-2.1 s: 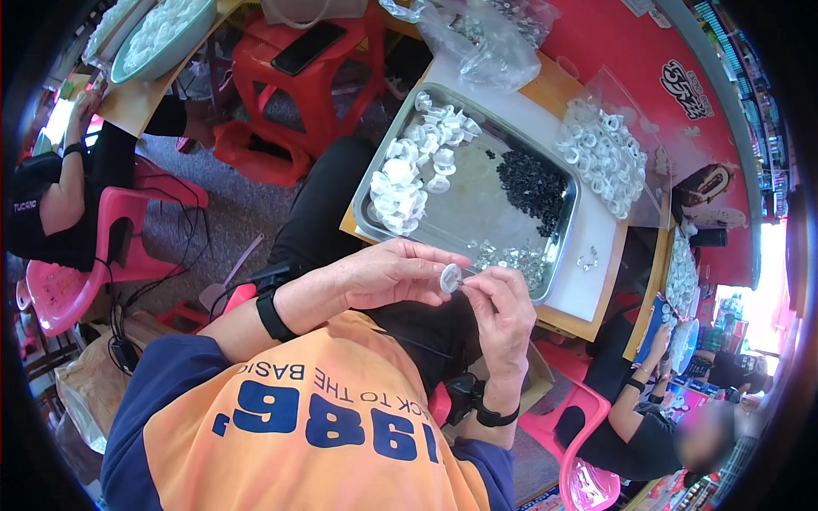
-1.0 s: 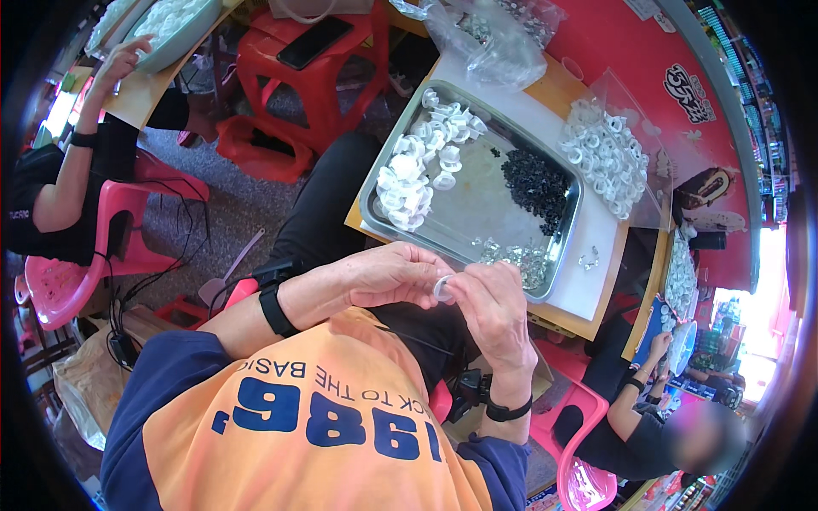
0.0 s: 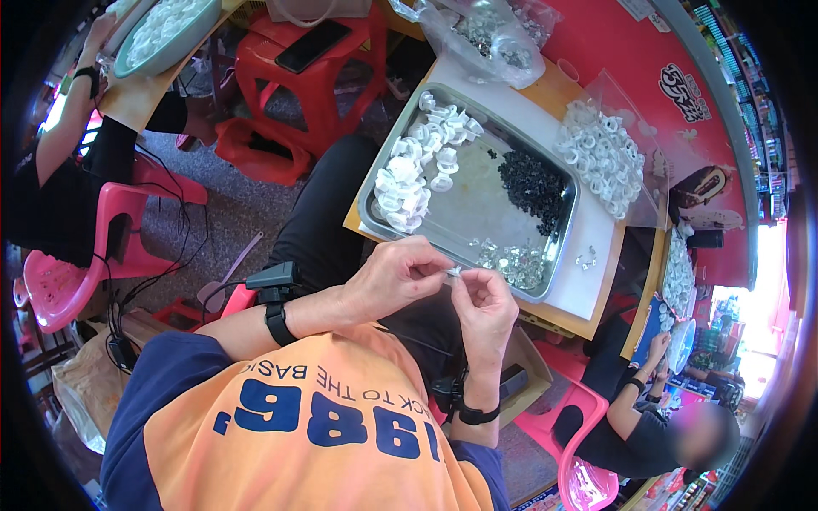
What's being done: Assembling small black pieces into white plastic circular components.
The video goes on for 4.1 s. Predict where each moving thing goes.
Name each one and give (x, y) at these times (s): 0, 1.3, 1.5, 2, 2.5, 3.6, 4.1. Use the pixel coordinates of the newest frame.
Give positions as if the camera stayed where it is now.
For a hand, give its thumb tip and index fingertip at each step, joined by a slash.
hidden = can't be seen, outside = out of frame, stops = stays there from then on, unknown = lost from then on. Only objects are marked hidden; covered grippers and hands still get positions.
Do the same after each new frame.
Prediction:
white plastic circular component: (441, 183) (441, 183) (441, 183) (441, 183) (441, 183) (455, 236) (434, 245)
left hand: (440, 275)/(444, 265) (438, 285)/(438, 278) (435, 283)/(435, 275) (434, 274)/(444, 260) (422, 259)/(428, 249) (417, 229)/(432, 217) (422, 247)/(433, 229)
right hand: (454, 279)/(461, 275) (455, 286)/(465, 289) (450, 285)/(463, 287) (474, 275)/(481, 271) (641, 156)/(640, 148) (466, 234)/(450, 243) (450, 249)/(438, 251)

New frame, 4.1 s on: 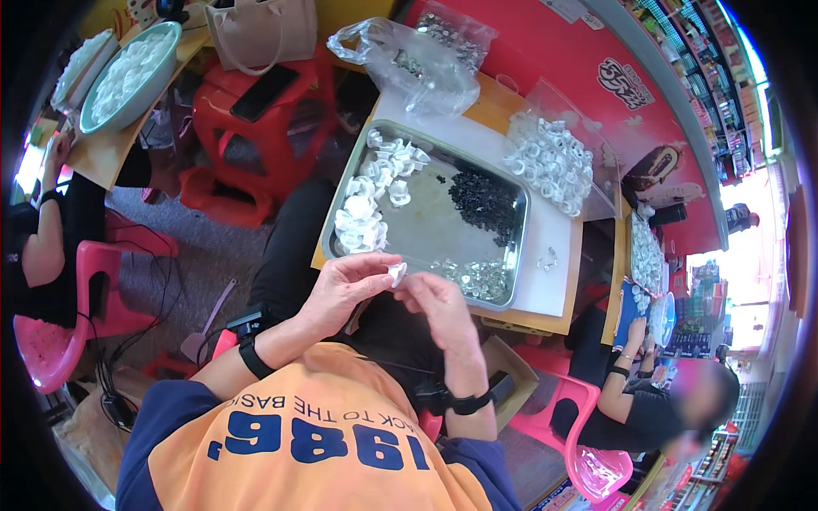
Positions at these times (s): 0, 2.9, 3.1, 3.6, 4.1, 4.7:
small silver metal clip: hidden (482, 258) (477, 252) (466, 252) (416, 275) (404, 272)
right hand: (413, 275)/(402, 278) (483, 255)/(475, 249) (483, 252)/(478, 242) (460, 261)/(465, 249) (419, 282)/(426, 272) (411, 290)/(412, 274)

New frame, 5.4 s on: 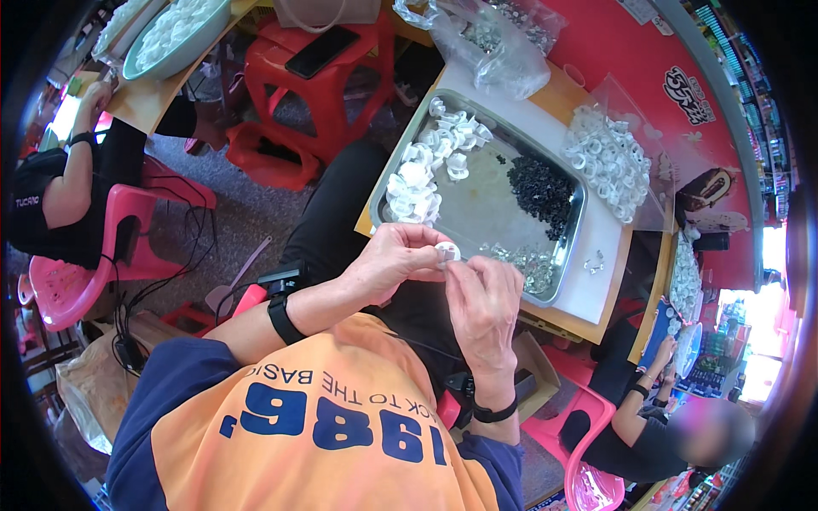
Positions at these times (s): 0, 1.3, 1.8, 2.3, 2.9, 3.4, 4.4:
white plastic circular component: (446, 254) (446, 269) (448, 277) (452, 277) (453, 275) (452, 279) (451, 283)
small silver metal clip: (449, 255) (446, 269) (448, 277) (452, 277) (453, 275) (452, 279) (451, 283)
small black piece: hidden hidden hidden (549, 238) (524, 250) (496, 262) (467, 278)
left hand: (443, 247)/(448, 245) (434, 248)/(451, 255) (437, 260)/(452, 262) (439, 260)/(456, 262) (439, 267)/(456, 262) (439, 266)/(460, 266) (440, 264)/(461, 273)
right hand: (452, 275)/(455, 262) (556, 257)/(558, 254) (544, 234)/(546, 227) (554, 240)/(550, 232) (526, 265)/(520, 249) (499, 268)/(500, 247) (471, 283)/(476, 274)

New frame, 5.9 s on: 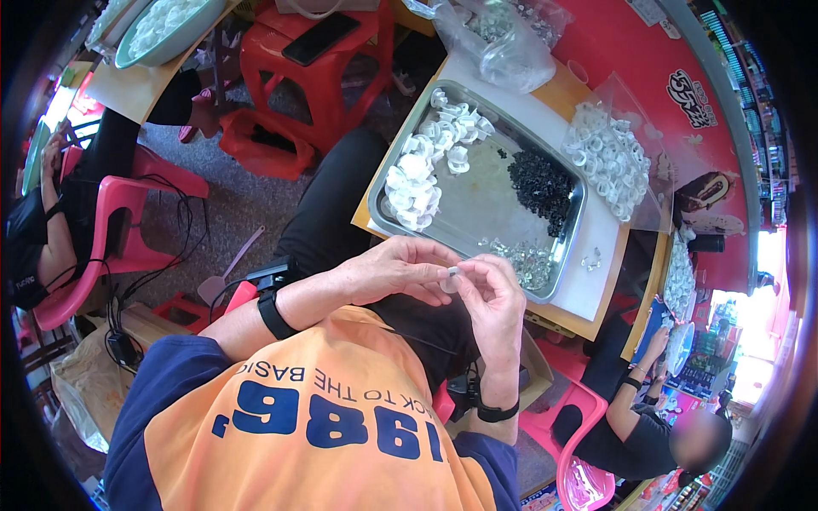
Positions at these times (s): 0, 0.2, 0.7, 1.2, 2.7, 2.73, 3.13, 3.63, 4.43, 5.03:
white plastic circular component: (458, 158) (458, 158) (458, 158) (458, 158) (458, 158) (458, 158) (460, 160) (441, 262) (421, 291) (435, 275)
left hand: (447, 266)/(459, 268) (446, 269)/(454, 265) (437, 274)/(439, 265) (436, 275)/(442, 262) (416, 236)/(419, 225) (414, 233)/(418, 224) (408, 216)/(416, 218) (424, 240)/(439, 266) (403, 272)/(426, 267) (417, 251)/(437, 250)
right hand: (455, 276)/(463, 266) (456, 274)/(464, 267) (449, 274)/(458, 270) (450, 277)/(466, 269) (627, 153)/(629, 142) (598, 155)/(599, 145) (453, 179)/(470, 171) (440, 284)/(447, 246) (482, 245)/(484, 242) (514, 232)/(508, 227)

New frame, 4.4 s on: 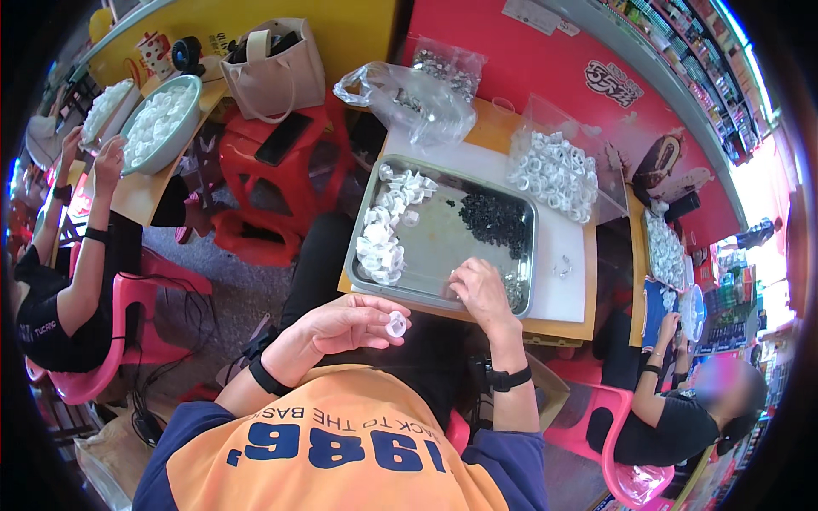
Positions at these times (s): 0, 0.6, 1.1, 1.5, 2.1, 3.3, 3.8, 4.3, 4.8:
white plastic circular component: (396, 324) (404, 310) (420, 280) (419, 285) (414, 294) (421, 296) (421, 296) (419, 296) (414, 302)
small silver metal clip: hidden hidden (457, 269) (427, 284) hidden (423, 299) (423, 299) (419, 301) (414, 303)
left hand: (383, 316)/(404, 309) (391, 297)/(409, 293) (404, 273)/(422, 264) (413, 278)/(420, 277) (411, 280)/(415, 285) (414, 300)/(427, 286) (407, 289)/(425, 285) (403, 289)/(420, 285) (401, 291)/(416, 286)
right hand: (455, 283)/(456, 279) (474, 262)/(469, 260) (463, 278)/(458, 267) (434, 290)/(436, 282) (431, 298)/(433, 290) (430, 309)/(433, 302) (427, 312)/(432, 297) (426, 308)/(428, 288) (495, 243)/(498, 240)

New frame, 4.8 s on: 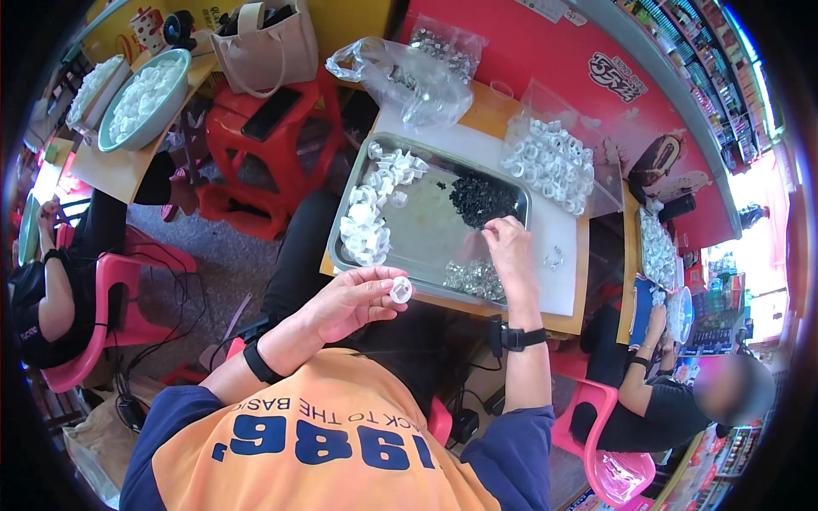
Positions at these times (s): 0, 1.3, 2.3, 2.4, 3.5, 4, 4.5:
white plastic circular component: (400, 290) (404, 296) (407, 298) (406, 299) (410, 303) (405, 307) (403, 313)
small black piece: hidden (460, 281) (462, 291) (462, 291) (436, 297) (408, 298) hidden
left hand: (387, 278)/(402, 273) (390, 282)/(405, 280) (390, 283)/(407, 284) (390, 283)/(408, 284) (394, 286)/(413, 290) (395, 285)/(411, 293) (396, 292)/(408, 300)
right hand: (486, 231)/(489, 229) (464, 286)/(461, 269) (467, 293)/(465, 285) (467, 293)/(465, 286) (438, 299)/(444, 290) (418, 304)/(420, 293) (415, 309)/(414, 298)

